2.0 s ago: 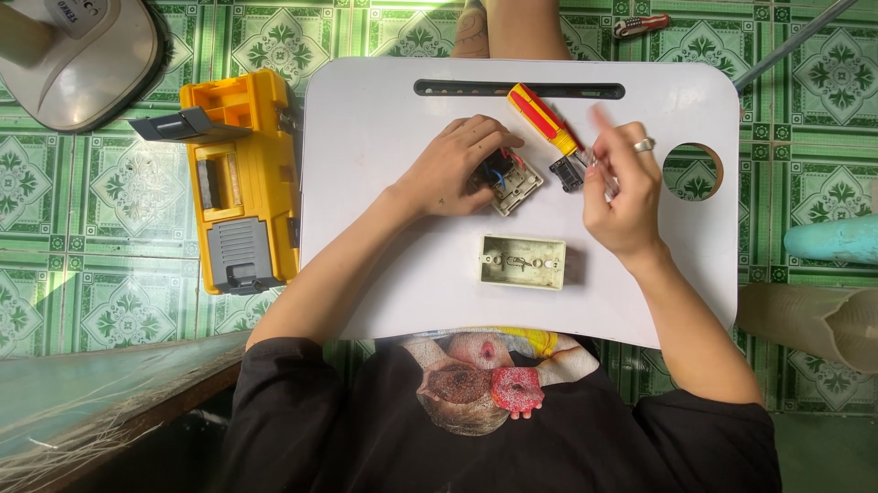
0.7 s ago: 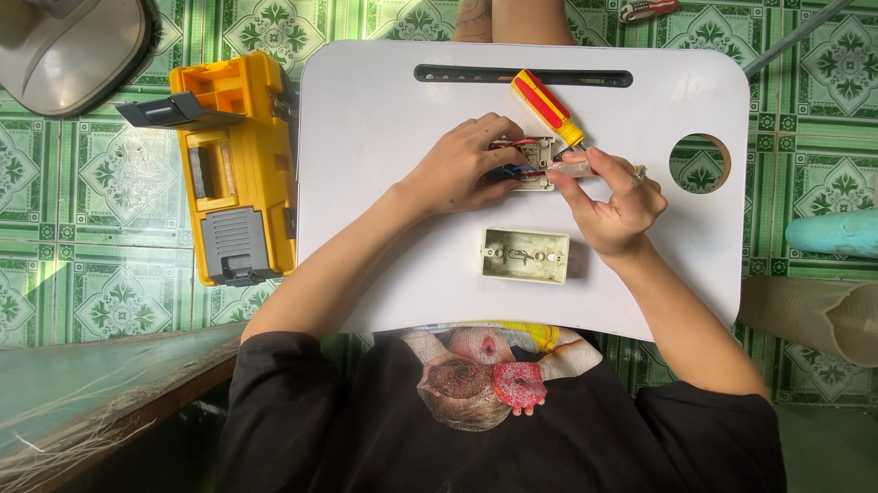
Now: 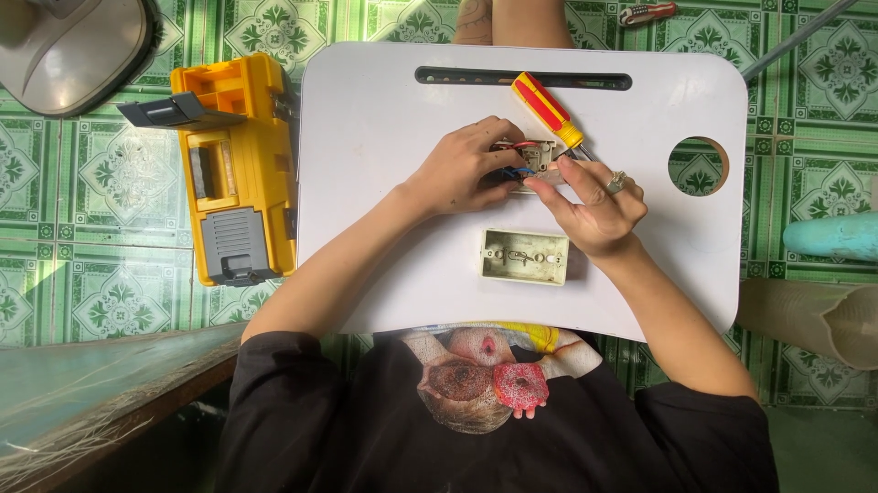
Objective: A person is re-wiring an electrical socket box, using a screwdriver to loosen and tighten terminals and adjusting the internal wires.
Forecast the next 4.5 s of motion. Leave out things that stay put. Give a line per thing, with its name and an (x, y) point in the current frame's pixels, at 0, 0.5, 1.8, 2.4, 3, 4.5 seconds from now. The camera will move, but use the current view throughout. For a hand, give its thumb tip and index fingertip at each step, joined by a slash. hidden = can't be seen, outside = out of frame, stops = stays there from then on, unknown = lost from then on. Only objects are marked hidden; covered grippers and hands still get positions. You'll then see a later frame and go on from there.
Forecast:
clear tester screwdriver with red cap: (546, 175) (537, 170) (543, 159) (549, 155) (535, 165) (542, 159)
right hand: (536, 179)/(562, 157) (527, 175)/(538, 141) (517, 170)/(526, 151) (529, 166)/(535, 145) (521, 172)/(529, 143) (516, 171)/(520, 150)

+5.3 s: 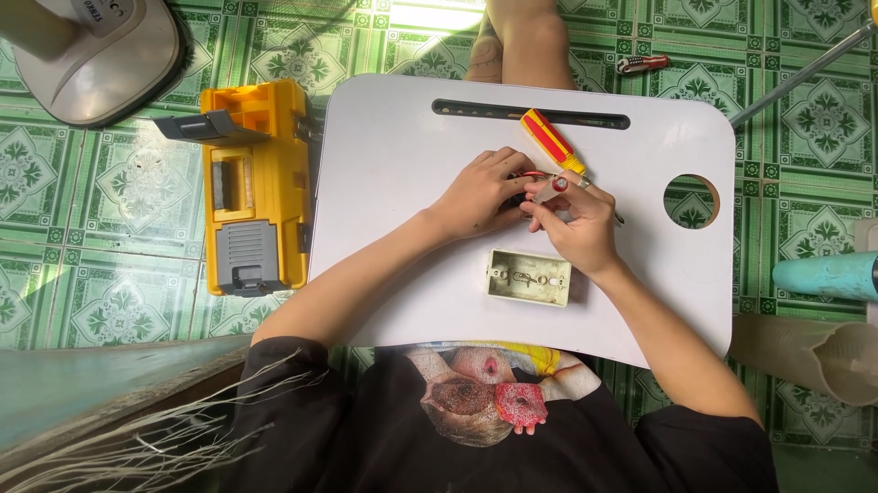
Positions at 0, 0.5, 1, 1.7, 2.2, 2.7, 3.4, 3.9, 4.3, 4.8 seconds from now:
right hand: (526, 199)/(529, 183) (530, 201)/(531, 182) (526, 199)/(527, 182) (526, 198)/(528, 183) (530, 201)/(530, 181) (538, 197)/(534, 173) (530, 201)/(540, 189) (527, 200)/(548, 196) stops

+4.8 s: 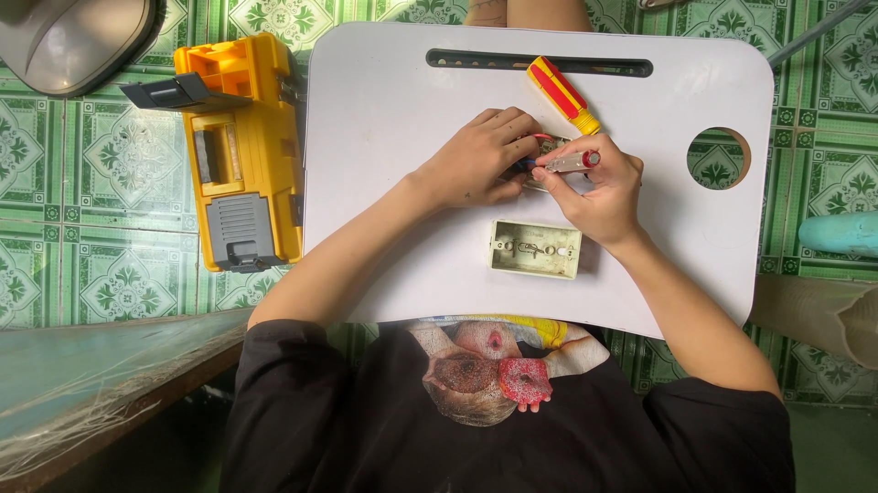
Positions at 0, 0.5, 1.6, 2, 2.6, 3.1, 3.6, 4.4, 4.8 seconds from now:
clear tester screwdriver with red cap: (561, 163) (560, 153) (578, 151) (585, 151) (589, 142) (588, 141) (586, 141) (623, 126) (602, 131)
right hand: (536, 165)/(562, 161) (543, 161)/(542, 150) (554, 161)/(559, 142) (563, 158)/(569, 144) (567, 154)/(574, 137) (566, 154)/(574, 135) (565, 153)/(574, 134) (618, 141)/(608, 141) (602, 146)/(592, 147)

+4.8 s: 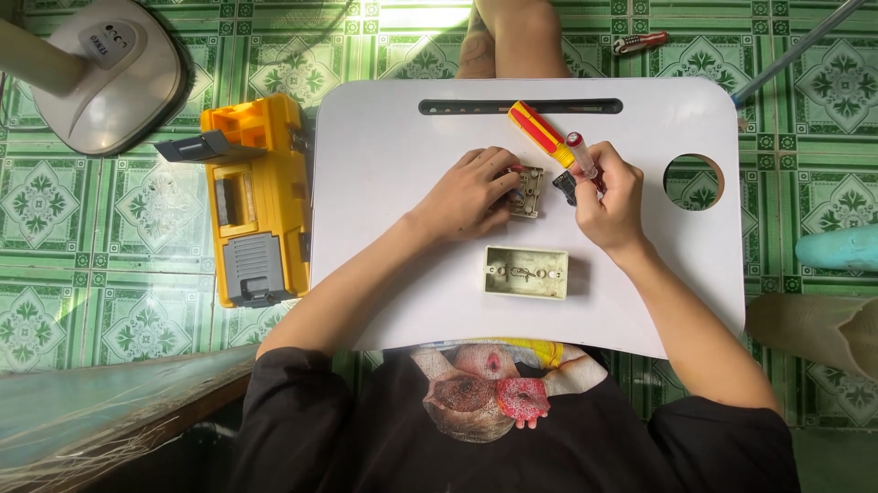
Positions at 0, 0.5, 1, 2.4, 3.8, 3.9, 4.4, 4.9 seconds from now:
beige socket faceplate with red and blue wires: (519, 190) (518, 190) (510, 195) (500, 176) stops
clear tester screwdriver with red cap: (584, 160) (583, 161) (583, 168) (527, 221) (560, 222) (574, 211) (595, 188) (600, 185)
left hand: (507, 205)/(514, 189) (509, 201)/(509, 186) (498, 201)/(512, 178) (473, 171)/(487, 160) (483, 140)/(486, 133) (502, 187)/(498, 183) (532, 278)/(523, 275) (498, 192)/(500, 145)
right hand: (586, 174)/(576, 176) (581, 175)/(576, 178) (570, 166)/(583, 146) (514, 227)/(522, 219) (548, 229)/(557, 224) (586, 200)/(580, 203) (642, 160)/(610, 174) (645, 152)/(616, 171)

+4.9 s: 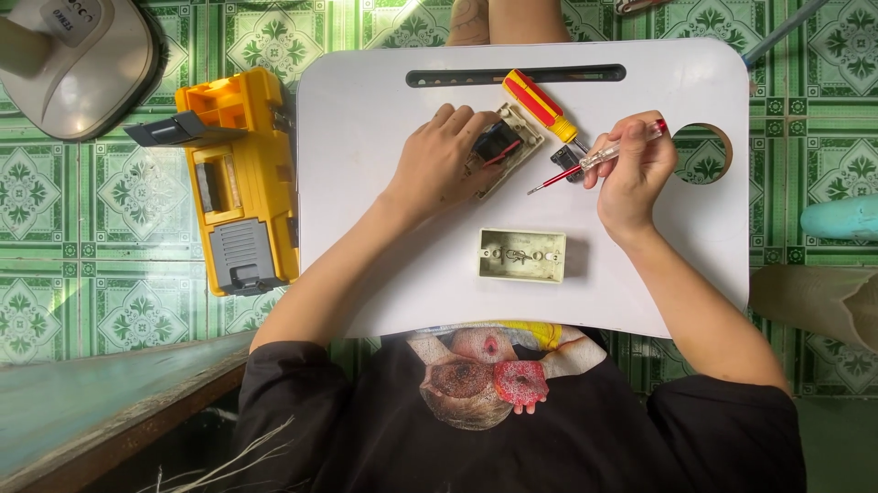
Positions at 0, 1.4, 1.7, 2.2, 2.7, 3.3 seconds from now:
clear tester screwdriver with red cap: (598, 157) (550, 168) (545, 172) stops
left hand: (492, 167)/(493, 117) (470, 168)/(496, 130) (472, 171)/(497, 135) stops
right hand: (646, 120)/(615, 142) (550, 171)/(534, 163) (540, 175)/(526, 165) (537, 176)/(523, 166) stops

